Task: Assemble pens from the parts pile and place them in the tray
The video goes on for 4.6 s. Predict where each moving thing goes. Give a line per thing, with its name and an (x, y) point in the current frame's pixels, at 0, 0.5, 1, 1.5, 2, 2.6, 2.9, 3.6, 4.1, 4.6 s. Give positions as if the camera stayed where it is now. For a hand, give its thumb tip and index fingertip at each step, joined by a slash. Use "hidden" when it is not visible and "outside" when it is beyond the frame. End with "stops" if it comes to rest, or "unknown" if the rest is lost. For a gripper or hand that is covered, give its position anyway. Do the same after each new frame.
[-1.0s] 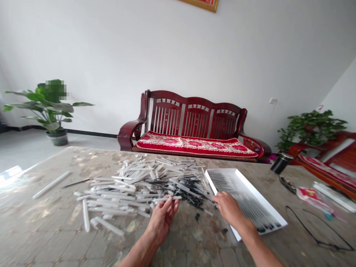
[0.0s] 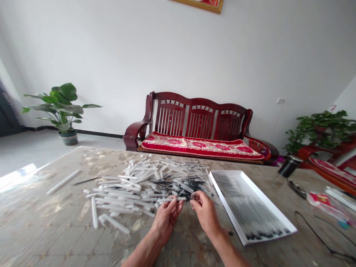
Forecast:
translucent white pen barrel: (172, 200) (174, 201) (174, 201) (177, 203) (176, 203) (178, 204) (176, 203) (181, 198) (184, 200) (185, 203)
left hand: (176, 200)/(174, 198) (179, 201)/(176, 200) (179, 201)/(177, 201) (182, 204)/(179, 204) (181, 202)/(177, 203) (183, 205)/(180, 204) (179, 199)/(178, 203) (180, 202)/(183, 202) (177, 205)/(182, 201) (177, 207)/(182, 204)
right hand: (190, 199)/(190, 198) (192, 202)/(190, 200) (191, 204)/(184, 199) (190, 201)/(186, 201) (190, 201)/(186, 197) (190, 200)/(185, 199) (197, 185)/(192, 186) (200, 182)/(196, 178) (194, 187)/(196, 189) (190, 195)/(195, 198)

